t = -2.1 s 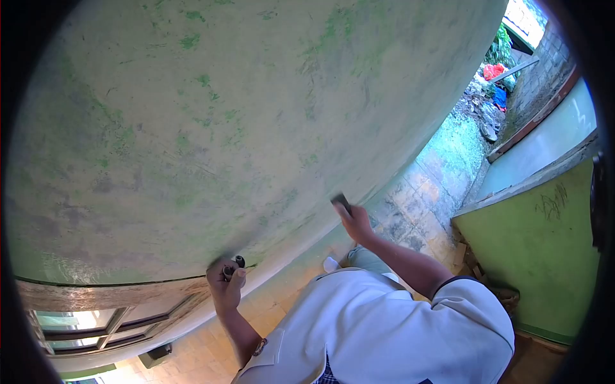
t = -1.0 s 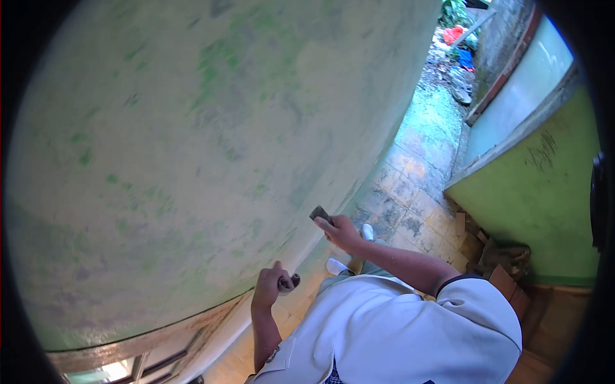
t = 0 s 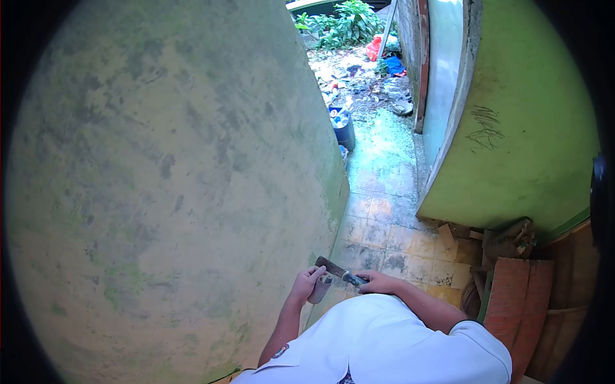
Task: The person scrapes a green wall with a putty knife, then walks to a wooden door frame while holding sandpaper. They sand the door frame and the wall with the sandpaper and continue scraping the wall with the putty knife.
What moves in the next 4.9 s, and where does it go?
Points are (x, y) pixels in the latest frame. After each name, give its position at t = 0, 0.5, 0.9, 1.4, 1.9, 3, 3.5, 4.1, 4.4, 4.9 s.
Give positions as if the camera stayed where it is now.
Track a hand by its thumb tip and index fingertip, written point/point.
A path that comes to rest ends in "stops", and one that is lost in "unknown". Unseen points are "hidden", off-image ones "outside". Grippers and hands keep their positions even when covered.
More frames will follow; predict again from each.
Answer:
putty knife with green handle: (343, 274) (387, 257) (407, 235) (394, 200) (373, 128) (332, 44) (328, 46) (314, 36) stops
piece of brown sandpaper: (320, 288) (354, 261) (367, 248) (356, 223) (347, 164) (294, 77) (284, 87) stops
left hand: (324, 268)/(325, 275) (363, 240)/(361, 244) (375, 228)/(375, 232) (362, 205)/(363, 209) (350, 149)/(352, 154) (277, 70)/(288, 84) (260, 81)/(274, 87) stops
right hand: (359, 292)/(351, 284) (403, 277)/(392, 264) (424, 246)/(417, 233) (410, 205)/(404, 196) (382, 129)/(379, 124) (331, 54)/(332, 47) (339, 51)/(338, 47) (322, 42)/(323, 39) stops

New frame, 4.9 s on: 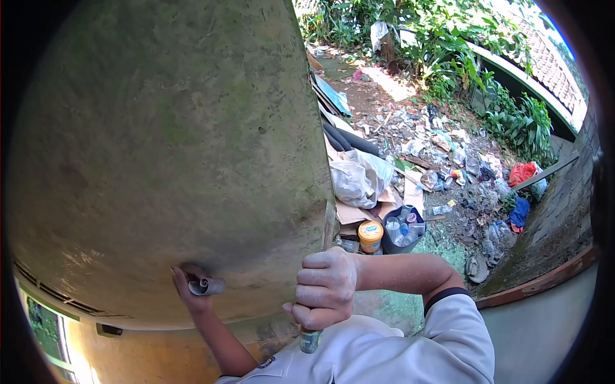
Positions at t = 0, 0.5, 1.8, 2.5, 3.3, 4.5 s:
putty knife with green handle: (322, 269) (316, 289) (324, 251) (321, 268) (329, 246) (297, 311)
piece of brown sandpaper: (206, 286) (206, 286) (207, 286) hidden (207, 285) (211, 311)
right hand: (291, 305)/(306, 301) (291, 330)/(307, 325) (293, 287)/(308, 284) (294, 311)/(311, 307) (300, 271)/(319, 273) (290, 319)/(295, 314)

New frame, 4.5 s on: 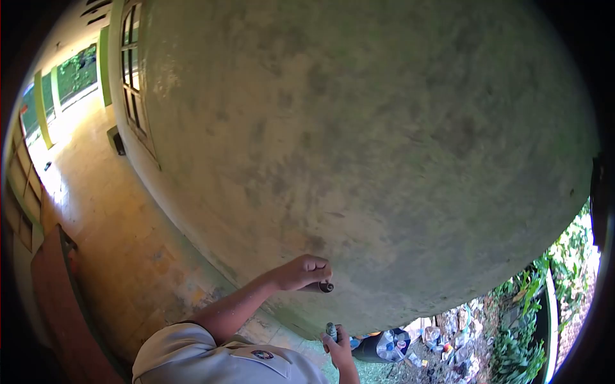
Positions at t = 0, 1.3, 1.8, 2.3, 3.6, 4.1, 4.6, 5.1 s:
putty knife with green handle: (332, 334) hidden (118, 221) (81, 191) (63, 150) (64, 138) (61, 123) (77, 109)
piece of brown sandpaper: (318, 286) hidden (109, 236) (74, 205) (57, 158) (59, 142) (58, 130) (73, 113)
left hand: (330, 271)/(324, 281) (134, 224)/(134, 230) (103, 236)/(104, 234) (70, 207)/(70, 205) (53, 161)/(54, 160) (55, 145)/(56, 143) (59, 132)/(60, 132) (71, 114)/(72, 113)
right hand: (322, 335)/(327, 334) (142, 232)/(143, 232) (115, 227)/(113, 227) (78, 196)/(78, 196) (61, 152)/(60, 153) (62, 139)/(62, 140) (59, 124)/(59, 124) (75, 110)/(76, 110)

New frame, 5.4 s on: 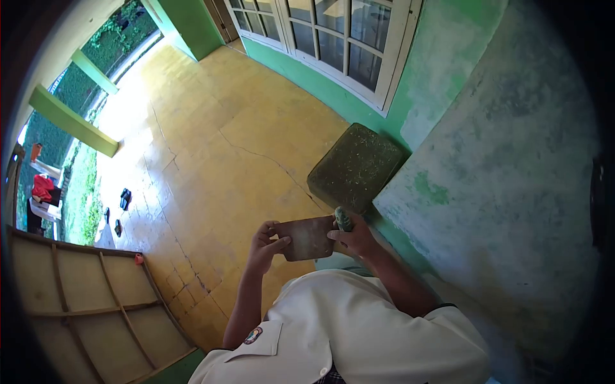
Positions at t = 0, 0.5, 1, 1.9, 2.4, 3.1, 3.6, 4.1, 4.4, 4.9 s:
putty knife with green handle: (344, 223) (374, 124) (415, 86) (450, 92) hidden hidden hidden hidden hidden hidden
piece of brown sandpaper: (307, 238) (340, 127) (363, 71) outside stops
left hand: (288, 239)/(283, 226) (320, 121)/(317, 114) (354, 67)/(351, 63) outside stops
right hand: (330, 236)/(335, 227) (362, 126)/(367, 121) (405, 80)/(409, 80) (444, 81)/(444, 92) outside unknown

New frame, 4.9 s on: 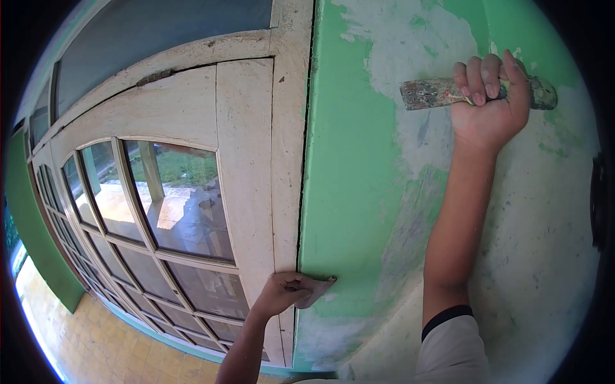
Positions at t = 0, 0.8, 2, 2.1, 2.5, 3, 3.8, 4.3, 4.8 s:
putty knife with green handle: (473, 93) (448, 34) (406, 9) (412, 6) (436, 9) (398, 6) (444, 6) outside outside
piece of brown sandpaper: (314, 291) (249, 277) (248, 279) stops
left hand: (307, 293)/(308, 284) (259, 258)/(258, 264) stops
right hand: (501, 55)/(503, 79) outside/(484, 21) outside outside outside outside outside outside unknown

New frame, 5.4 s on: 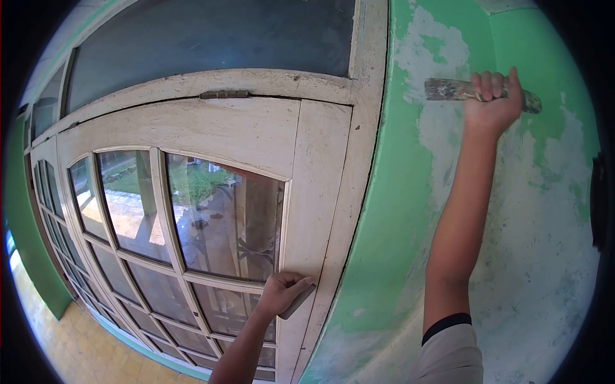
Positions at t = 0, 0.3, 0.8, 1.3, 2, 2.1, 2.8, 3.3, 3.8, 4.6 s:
putty knife with green handle: (480, 92) (484, 89) (458, 84) (475, 88) (483, 89) (468, 86) (443, 85) (378, 317) (332, 362) (373, 361)
piece of brown sandpaper: (297, 300) (297, 300) (297, 300) (297, 300) (296, 300) (297, 300) (296, 300) (297, 300) (298, 299) (312, 309)
left hand: (309, 280)/(308, 285) (310, 280)/(308, 285) (310, 280)/(308, 286) (310, 280)/(308, 286) (310, 280)/(308, 286) (311, 281)/(308, 287) (310, 279)/(308, 285) (309, 279)/(306, 285) (307, 280)/(305, 286) (318, 293)/(305, 303)
right hand: (501, 67)/(500, 82) (513, 67)/(511, 84) (490, 59)/(487, 74) (498, 63)/(495, 78) (520, 71)/(515, 81) (495, 63)/(490, 74) (471, 57)/(466, 72) (365, 358)/(364, 327) (323, 369)/(332, 367) (379, 380)/(372, 362)

